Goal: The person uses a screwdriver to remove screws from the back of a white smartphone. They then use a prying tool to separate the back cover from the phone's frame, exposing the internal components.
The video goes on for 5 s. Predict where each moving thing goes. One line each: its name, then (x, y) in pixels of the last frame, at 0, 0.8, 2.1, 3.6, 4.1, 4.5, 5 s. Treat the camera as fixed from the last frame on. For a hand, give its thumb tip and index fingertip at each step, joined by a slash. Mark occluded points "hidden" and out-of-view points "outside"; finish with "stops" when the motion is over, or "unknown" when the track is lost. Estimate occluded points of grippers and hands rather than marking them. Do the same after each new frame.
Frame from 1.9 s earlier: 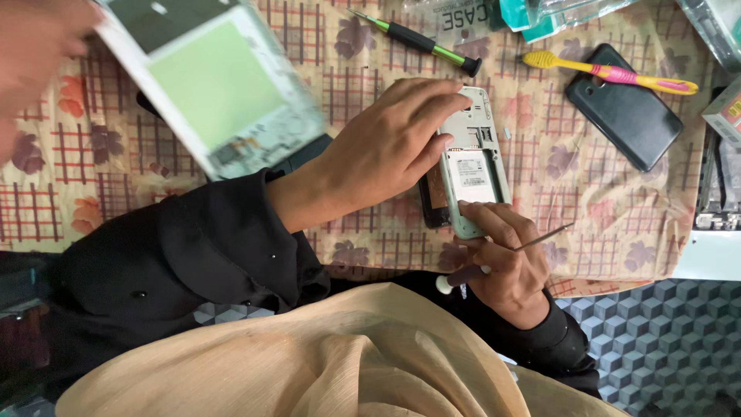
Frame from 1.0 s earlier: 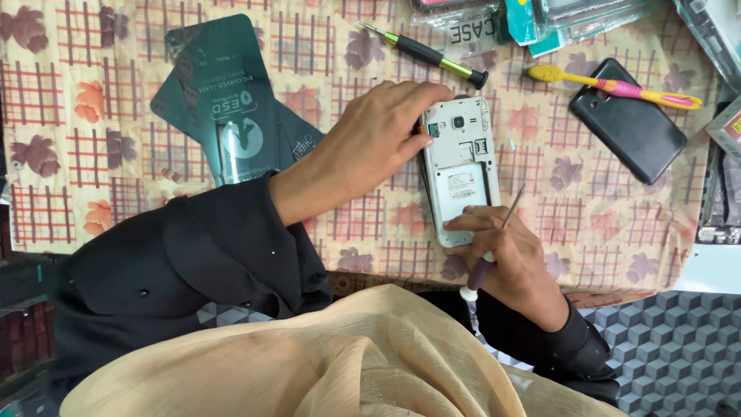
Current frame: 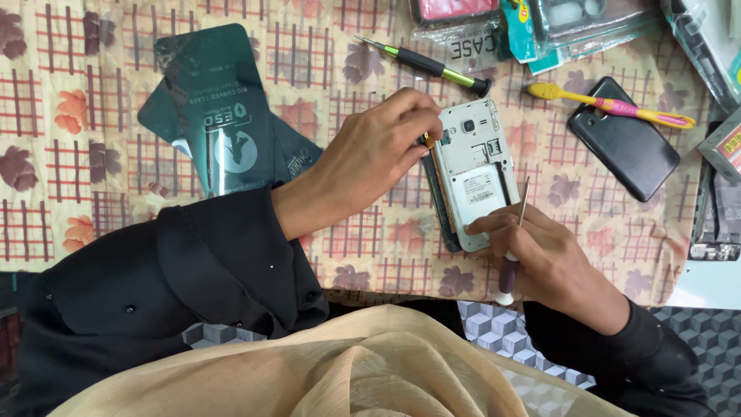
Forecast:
white smartphone body: (477, 174) (470, 175) (474, 182) (459, 189) (491, 188) (493, 199) (481, 195)
purple and white screwdriver: (513, 250) (525, 251) (506, 265) (513, 160) (565, 153) (556, 156) (542, 156)
left hand: (426, 154)/(434, 134) (429, 154)/(432, 124) (429, 156)/(444, 109) (425, 148)/(438, 93) (426, 149)/(444, 92) (442, 152)/(447, 131) (450, 147)/(448, 138)
right hand: (492, 266)/(507, 253) (475, 258)/(506, 247) (470, 268)/(487, 258) (452, 192)/(504, 149) (485, 171)/(546, 137) (484, 198)/(546, 148) (471, 188)/(530, 148)

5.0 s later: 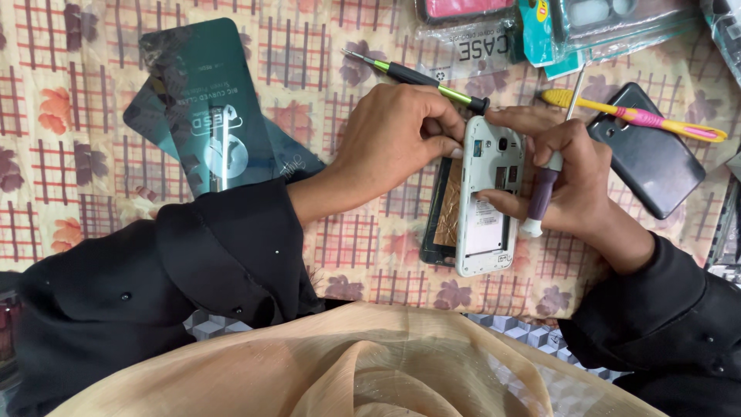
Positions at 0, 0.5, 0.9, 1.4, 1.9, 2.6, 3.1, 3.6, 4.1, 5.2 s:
white smartphone body: (491, 197) (491, 197) (492, 200) (490, 191) (489, 188) (482, 192) (479, 196) (483, 196) (486, 191) (480, 186)
black phone display with copper backing: (448, 199) (449, 200) (449, 204) (449, 200) (444, 202) (443, 203) (438, 207) (440, 209) (437, 209) (432, 206)
purple and white screwdriver: (555, 159) (553, 163) (554, 166) (553, 158) (556, 158) (549, 153) (545, 159) (537, 179) (531, 182) (507, 182)
left hand: (459, 148)/(458, 138) (460, 147)/(456, 144) (462, 151)/(454, 138) (451, 148)/(454, 143) (463, 146)/(466, 140) (461, 138)/(443, 91) (456, 142)/(444, 90) (453, 145)/(452, 101) stops
right hand: (480, 190)/(543, 150) (479, 194)/(541, 157) (479, 201)/(543, 161) (480, 186)/(543, 152) (479, 187)/(544, 148) (474, 191)/(540, 148) (472, 199)/(534, 154) (470, 198)/(519, 172) (475, 194)/(518, 176) (469, 184)/(489, 160)

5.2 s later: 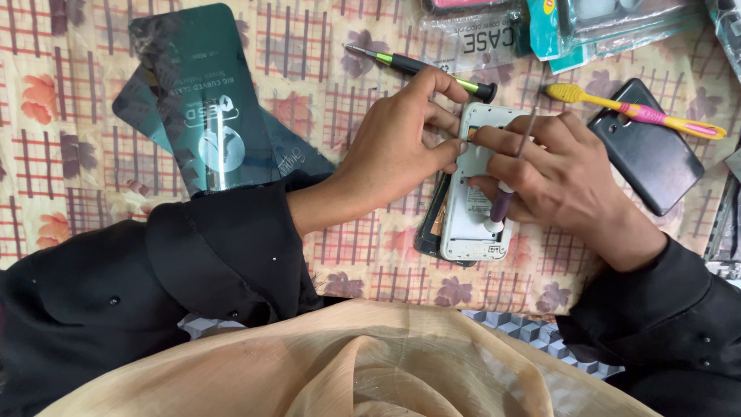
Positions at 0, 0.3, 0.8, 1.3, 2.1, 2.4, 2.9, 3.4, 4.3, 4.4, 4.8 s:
white smartphone body: (483, 184) (484, 182) (487, 189) (477, 189) (485, 191) (490, 191) (490, 186) (488, 188) (503, 184) stops
purple and white screwdriver: (511, 180) (516, 173) (547, 148) (536, 163) (541, 157) (547, 158) (548, 161) (551, 159) (630, 152) (612, 144) (633, 151)
left hand: (461, 144)/(458, 99) (460, 144)/(459, 102) (468, 137)/(468, 122) (471, 142)/(457, 97) (466, 122)/(463, 107) (464, 147)/(467, 118) (468, 153)/(476, 119) (465, 185)/(485, 123) (406, 159)/(409, 169) (403, 165)/(408, 172) (408, 163)/(414, 165)
right hand: (471, 182)/(492, 158) (480, 185)/(505, 156) (490, 188)/(518, 110) (477, 192)/(521, 127) (492, 192)/(519, 113) (493, 186)/(522, 122) (504, 185)/(521, 111) (504, 186)/(526, 121) (574, 167)/(639, 115) (572, 166)/(638, 115) (599, 171)/(630, 127)

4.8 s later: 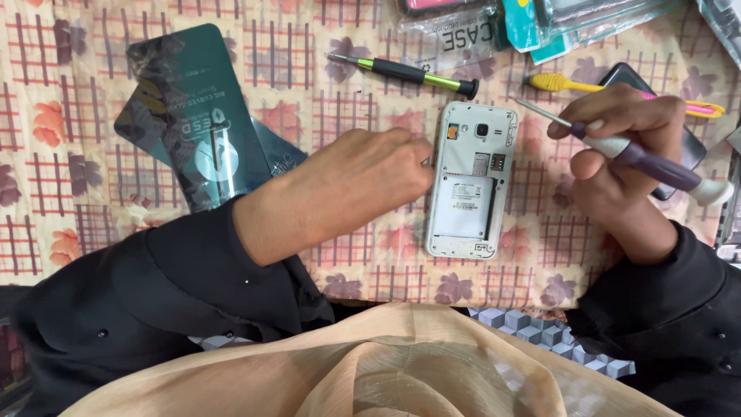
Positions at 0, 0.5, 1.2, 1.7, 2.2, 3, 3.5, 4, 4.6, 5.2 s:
purple and white screwdriver: (611, 146) (592, 134) (565, 177) (606, 134) (549, 80) (552, 83) stops
green and black screwdriver: (403, 72) (403, 72) (403, 72) (403, 72) (403, 72) (581, 91) (590, 124) (581, 134) (580, 143) (584, 98)
left hand: (388, 171)/(394, 173) (386, 158)/(394, 163) (415, 148)/(412, 138) (410, 96)/(404, 86) (401, 67)/(409, 47) (421, 90)/(427, 60) (444, 127)/(448, 86) (448, 134)/(448, 94) (448, 140)/(461, 94) (436, 118)/(437, 62)
right hand: (577, 168)/(607, 121) (564, 157)/(640, 110) (526, 172)/(620, 146) (554, 149)/(629, 119) (522, 101)/(534, 78) (598, 81)/(600, 61) (627, 110)/(631, 89) (621, 123)/(627, 98) (566, 131)/(605, 100) (553, 98)/(594, 66)

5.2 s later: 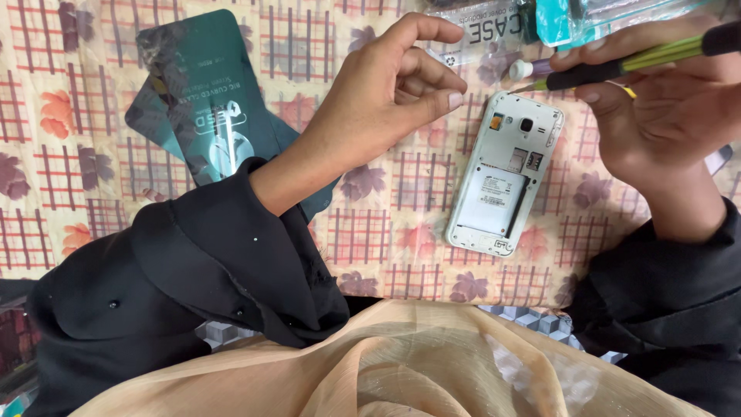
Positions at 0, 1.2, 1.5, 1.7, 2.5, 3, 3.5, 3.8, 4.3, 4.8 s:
purple and white screwdriver: (550, 66) (563, 66) (572, 50) (645, 37) (623, 123) (614, 153) (609, 167) (614, 168) (619, 168) (602, 172)
green and black screwdriver: (622, 66) (445, 40) (434, 49) (430, 72) (419, 71) stops
left hand: (454, 98)/(457, 39) (402, 55)/(403, 33) (379, 9)/(387, 9) (365, 71)/(368, 71) (449, 135)/(427, 132) (477, 152)/(490, 96) (478, 153)/(498, 100) (476, 153)/(496, 97) stops
right hand: (579, 76)/(626, 39) (558, 77)/(568, 41) (567, 57)/(573, 50) (622, 67)/(636, 48) (725, 130)/(680, 112) (709, 170)/(682, 124) (699, 182)/(673, 142) (712, 190)/(689, 141) (716, 194)/(685, 151) (590, 194)/(626, 160)

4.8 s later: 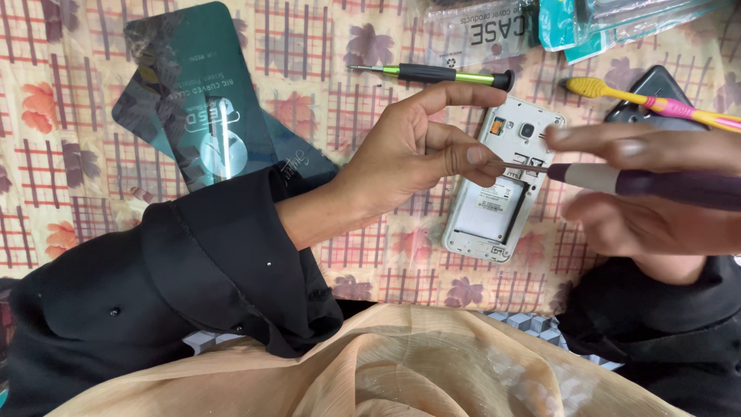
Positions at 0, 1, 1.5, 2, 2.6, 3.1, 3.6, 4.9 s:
purple and white screwdriver: (611, 180) (612, 114) (595, 116) (585, 118) (584, 123) (588, 129) (588, 129) (616, 192)
left hand: (484, 154)/(502, 96) (477, 288)/(491, 181) (479, 283)/(490, 178) (475, 284)/(488, 179) (476, 286)/(489, 180) (479, 286)/(486, 183) (481, 284)/(488, 181) (492, 166)/(495, 156)
right hand: (599, 201)/(636, 168) (578, 112)/(634, 70) (561, 118)/(691, 102) (560, 116)/(665, 100) (574, 116)/(671, 101) (574, 127)/(626, 96) (572, 118)/(627, 94) (578, 187)/(586, 164)

